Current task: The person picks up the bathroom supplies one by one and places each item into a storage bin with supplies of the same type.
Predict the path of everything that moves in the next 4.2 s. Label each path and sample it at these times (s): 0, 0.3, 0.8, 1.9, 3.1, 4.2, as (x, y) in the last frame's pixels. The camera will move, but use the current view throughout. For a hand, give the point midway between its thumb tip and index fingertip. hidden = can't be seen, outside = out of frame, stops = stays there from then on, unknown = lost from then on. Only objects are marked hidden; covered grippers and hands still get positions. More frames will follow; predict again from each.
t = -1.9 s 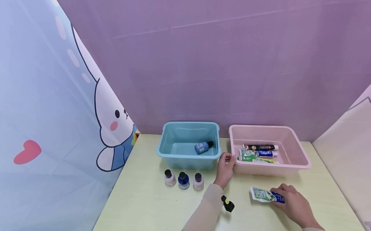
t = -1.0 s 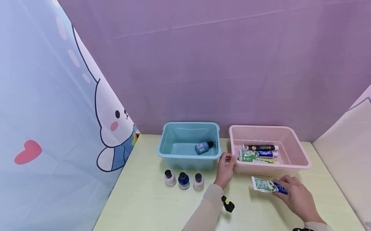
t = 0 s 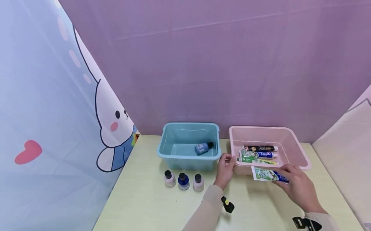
green, white and blue toothpaste tube: (272, 176) (271, 172) (269, 166) (263, 153) (259, 145) (259, 144)
right hand: (273, 177) (273, 174) (270, 167) (265, 154) (262, 147) (262, 147)

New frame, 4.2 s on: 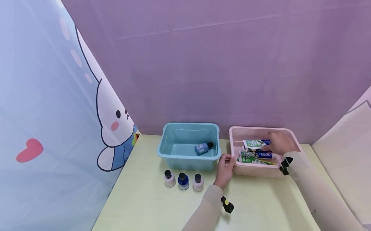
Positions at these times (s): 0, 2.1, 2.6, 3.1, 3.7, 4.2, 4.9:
left hand: (233, 157) (233, 157) (233, 157) (233, 157) (231, 167) (219, 167) (186, 160)
right hand: (262, 148) (260, 139) (259, 140) (254, 144) (244, 149) (231, 149) (219, 151)

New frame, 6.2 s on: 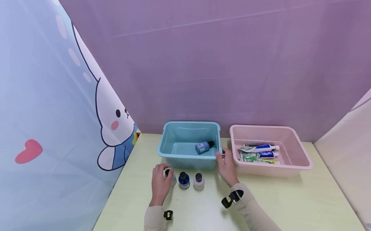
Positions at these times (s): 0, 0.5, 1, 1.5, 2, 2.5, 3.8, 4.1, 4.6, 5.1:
pale pink bottle with black cap: (170, 177) (171, 177) (170, 177) (170, 177) (170, 177) (170, 178) (169, 175) (169, 174) (165, 167) (165, 163)
left hand: (170, 168) (169, 169) (170, 171) (170, 171) (170, 172) (169, 171) (168, 169) (167, 167) (164, 161) (164, 156)

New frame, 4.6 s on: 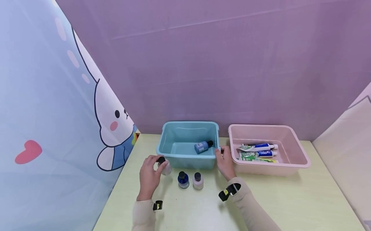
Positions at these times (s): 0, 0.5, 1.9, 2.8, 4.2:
pale pink bottle with black cap: (165, 166) (164, 162) (169, 147) (174, 137) hidden
left hand: (164, 160) (163, 155) (169, 140) (175, 131) unknown

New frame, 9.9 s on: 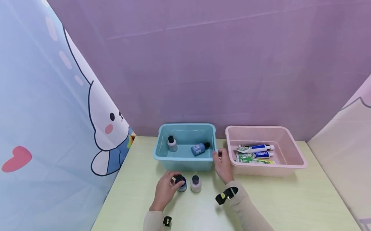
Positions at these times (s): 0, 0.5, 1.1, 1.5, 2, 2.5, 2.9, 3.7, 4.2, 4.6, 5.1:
dark blue bottle with black cap: (181, 184) (181, 183) (180, 183) (180, 183) (180, 180) (180, 176) (179, 174) (179, 171) (178, 170) (177, 168) (177, 166)
left hand: (181, 178) (180, 179) (180, 179) (179, 178) (179, 175) (178, 170) (177, 168) (177, 166) (177, 164) (176, 162) (176, 160)

